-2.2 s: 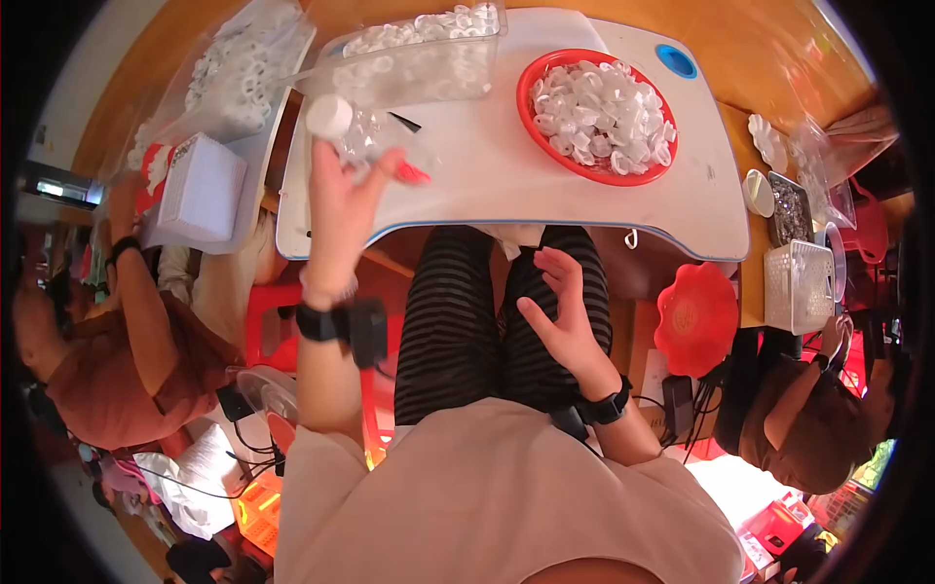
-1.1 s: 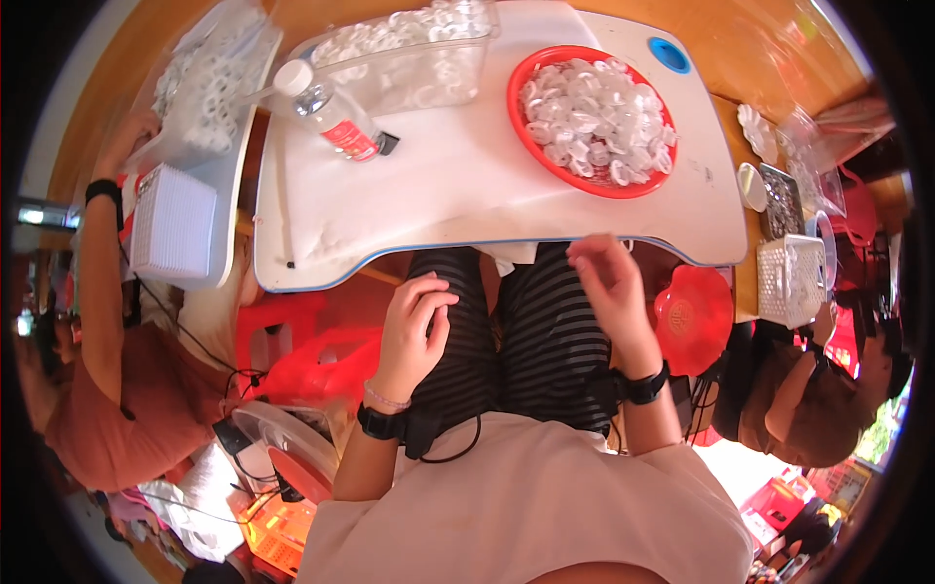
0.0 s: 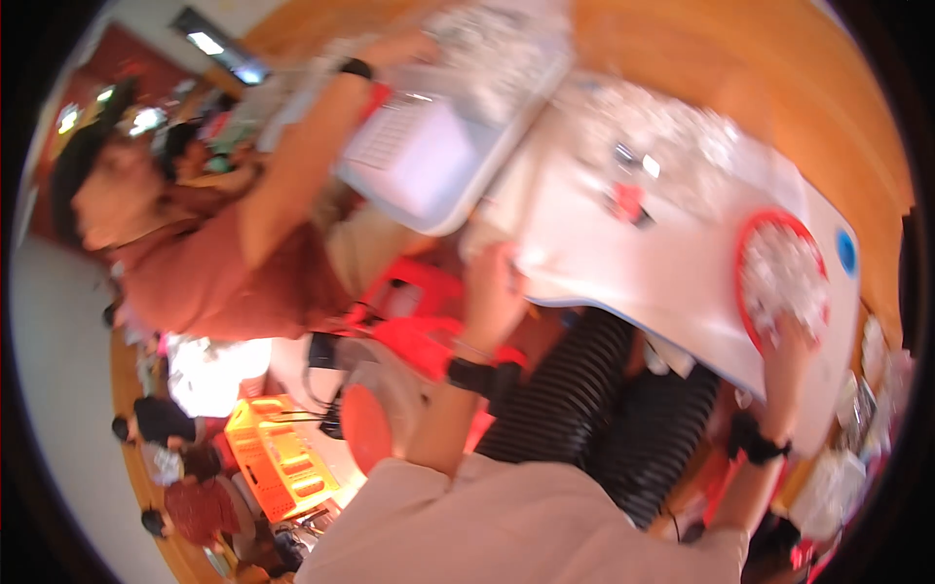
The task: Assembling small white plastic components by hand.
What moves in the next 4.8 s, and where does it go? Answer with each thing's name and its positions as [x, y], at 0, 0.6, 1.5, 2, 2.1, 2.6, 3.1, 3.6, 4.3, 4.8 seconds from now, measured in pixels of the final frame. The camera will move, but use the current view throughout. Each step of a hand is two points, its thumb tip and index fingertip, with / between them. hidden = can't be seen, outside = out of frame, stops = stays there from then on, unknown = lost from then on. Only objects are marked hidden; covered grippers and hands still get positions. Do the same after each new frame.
clear water bottle with red label: [634, 187] [634, 187] [634, 187] [634, 187] [634, 187] [641, 155] [522, 410] [536, 354] hidden hidden
left hand: [516, 271]/[516, 249] [528, 273]/[525, 250] [533, 278]/[529, 256] [521, 276]/[518, 248] [526, 283]/[525, 253] [663, 170]/[628, 119] [540, 434]/[536, 399] [543, 353]/[529, 336] [571, 341]/[568, 329] [561, 346]/[560, 336]
right hand: [773, 334]/[780, 322] [778, 334]/[783, 324] [784, 337]/[789, 330] [785, 334]/[789, 329] [787, 335]/[790, 331] [791, 348]/[796, 344] [785, 373]/[787, 368] [755, 386]/[760, 380] [753, 365]/[750, 355] [751, 366]/[749, 356]

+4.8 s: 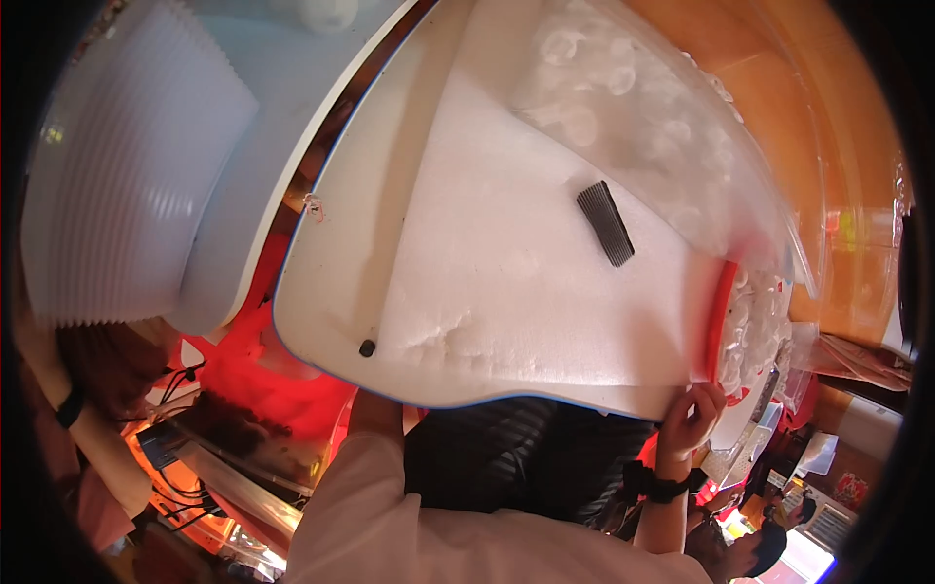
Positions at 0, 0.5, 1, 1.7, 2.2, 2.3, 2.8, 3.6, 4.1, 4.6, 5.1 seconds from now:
black ribbed comb-like piece: [605, 223] [605, 223] [605, 223] [605, 223] [605, 223] [605, 223] [605, 223] [605, 223] [605, 223] [558, 364] [525, 436]
white plastic cap component: hidden hidden hidden hidden hidden hidden hidden [663, 439] [627, 447] [617, 451] [592, 411]
left hand: [433, 316]/[428, 300] [473, 375]/[467, 350] [810, 178]/[792, 148] [688, 181]/[663, 171] [713, 212]/[688, 184] [708, 196]/[685, 176] [754, 127]/[733, 123] [673, 447]/[672, 430] [612, 459]/[663, 419] [563, 186]/[561, 154] [535, 435]/[544, 424]
right hand: [693, 392]/[696, 388] [678, 378]/[691, 374] [672, 372]/[686, 364] [665, 378]/[682, 369] [667, 379]/[685, 370] [667, 379]/[686, 370] [668, 376]/[686, 367] [694, 442]/[696, 432] [651, 417]/[656, 411] [643, 424]/[646, 419] [595, 395]/[589, 393]

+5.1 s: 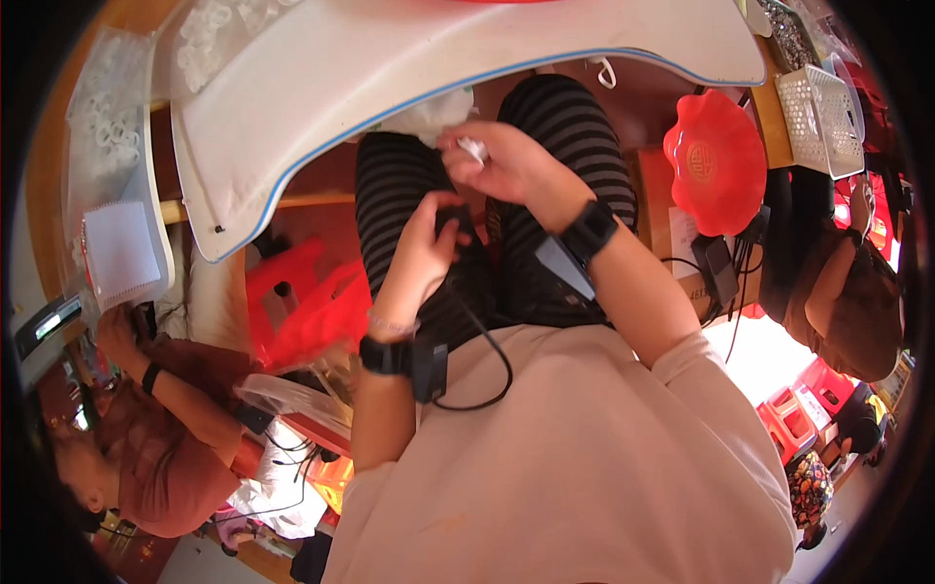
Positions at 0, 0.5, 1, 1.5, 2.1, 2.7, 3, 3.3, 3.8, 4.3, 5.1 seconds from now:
white plastic cap component: [472, 149] [491, 134] [510, 153] [523, 157] [522, 149] [488, 189] [484, 136] [435, 114] [427, 131] [458, 147] [470, 150]
thin metal wire pin: hidden hidden hidden hidden hidden hidden hidden hidden [480, 114] [478, 145] [511, 163]
left hand: [453, 214]/[459, 200] [408, 99]/[408, 87] [408, 91]/[417, 77] [427, 83]/[432, 75] [433, 120]/[430, 115] [497, 219]/[479, 161] [484, 162]/[472, 116] [442, 128]/[440, 82] [418, 133]/[454, 86] [432, 126]/[493, 97] [414, 119]/[495, 110]
right hand: [448, 134]/[443, 138] [460, 113]/[458, 118] [480, 124]/[488, 133] [488, 123]/[498, 135] [492, 117]/[497, 128] [481, 124]/[483, 115] [522, 80]/[519, 79] [523, 77]/[509, 74] [505, 116]/[480, 97] [511, 171]/[509, 146] [533, 175]/[543, 140]

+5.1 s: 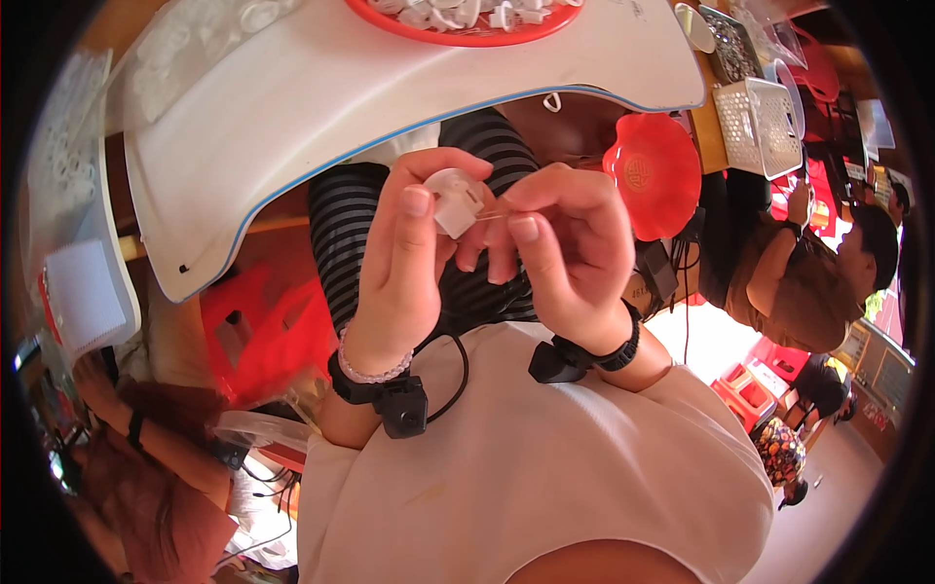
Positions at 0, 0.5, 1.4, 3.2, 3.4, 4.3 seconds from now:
white plastic cap component: [454, 203] [455, 219] [462, 223] hidden hidden hidden
left hand: [407, 178]/[472, 162] [413, 208]/[475, 175] [464, 244]/[468, 177] [157, 67]/[167, 40] [165, 74]/[173, 68] unknown
right hand: [511, 225]/[521, 197] [494, 240]/[514, 210] [483, 240]/[509, 236] [606, 20]/[613, 6] [605, 19]/[610, 6] [557, 22]/[555, 19]

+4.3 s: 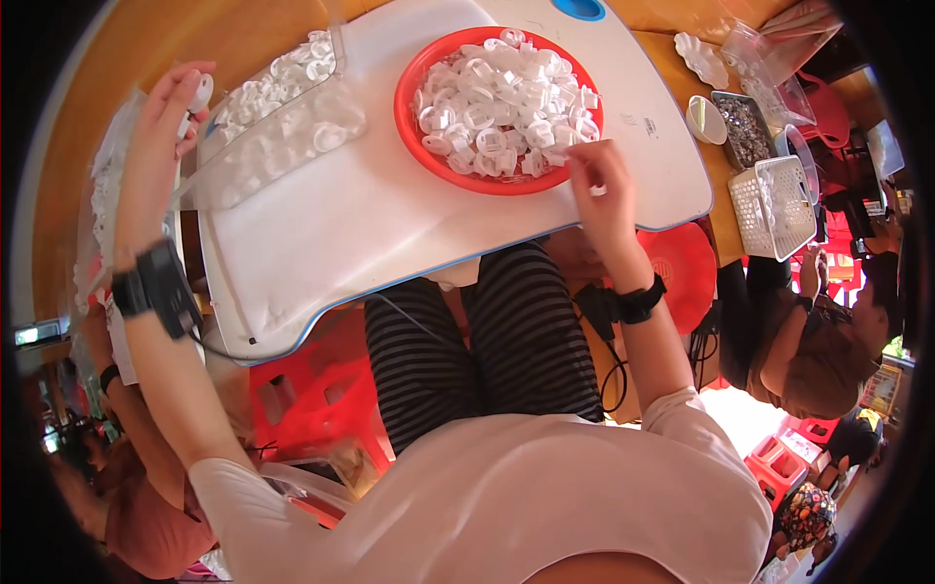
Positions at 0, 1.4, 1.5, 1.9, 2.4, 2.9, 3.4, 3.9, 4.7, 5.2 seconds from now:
handful of white plastic components: [193, 102] [428, 271] [433, 275] [428, 294] [423, 313] [438, 318] [432, 326] [423, 324] [433, 234] [435, 251]
white plastic cap component: hidden [452, 244] [456, 245] [455, 250] [457, 271] [472, 276] [475, 281] [467, 283] [562, 139] hidden
thin metal wire pin: hidden hidden hidden [477, 255] [476, 267] [492, 276] [493, 283] hidden hidden hidden
left hand: [208, 77]/[222, 78] [477, 262]/[438, 225] [483, 265]/[442, 225] [469, 275]/[453, 230] [468, 295]/[448, 258] [478, 298]/[466, 266] [468, 292]/[473, 272] [465, 297]/[468, 275] [475, 224]/[459, 190] [437, 232]/[445, 246]
right hand: [581, 159]/[579, 156] [489, 235]/[495, 225] [489, 245]/[494, 233] [484, 255]/[489, 243] [494, 281]/[497, 266] [510, 287]/[502, 274] [512, 294]/[505, 289] [504, 296]/[496, 282] [578, 150]/[578, 142] [590, 108]/[586, 87]

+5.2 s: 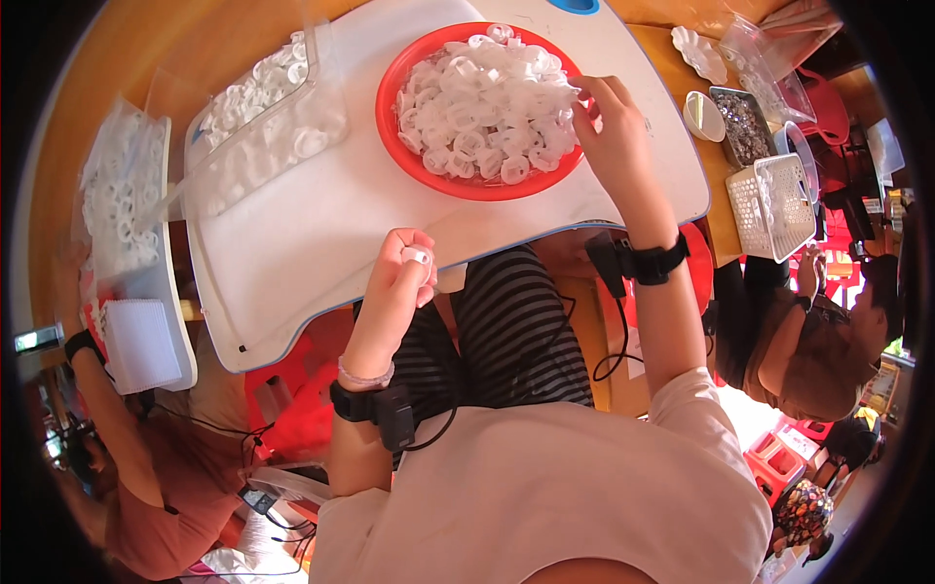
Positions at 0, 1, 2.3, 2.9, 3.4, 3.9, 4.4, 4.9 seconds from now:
handful of white plastic components: [418, 260] [397, 278] [416, 292] [415, 323] [421, 334] [427, 339] [433, 345] [421, 327]
white plastic cap component: hidden [419, 248] [415, 247] [447, 283] [455, 294] [452, 299] [460, 299] [480, 314]
thin metal wire pin: hidden hidden [452, 242] [470, 271] [480, 293] [480, 301] [477, 300] [498, 305]
left hand: [419, 240]/[428, 253] [433, 267]/[428, 217] [402, 249]/[423, 200] [468, 310]/[429, 269] [483, 315]/[434, 294] [484, 315]/[439, 299] [489, 316]/[461, 296] [467, 313]/[466, 266]
right hand: [580, 106]/[575, 84] [492, 163]/[487, 163] [471, 248]/[462, 230] [492, 279]/[490, 261] [505, 293]/[507, 278] [498, 303]/[503, 296] [492, 305]/[498, 296] [502, 314]/[504, 298]

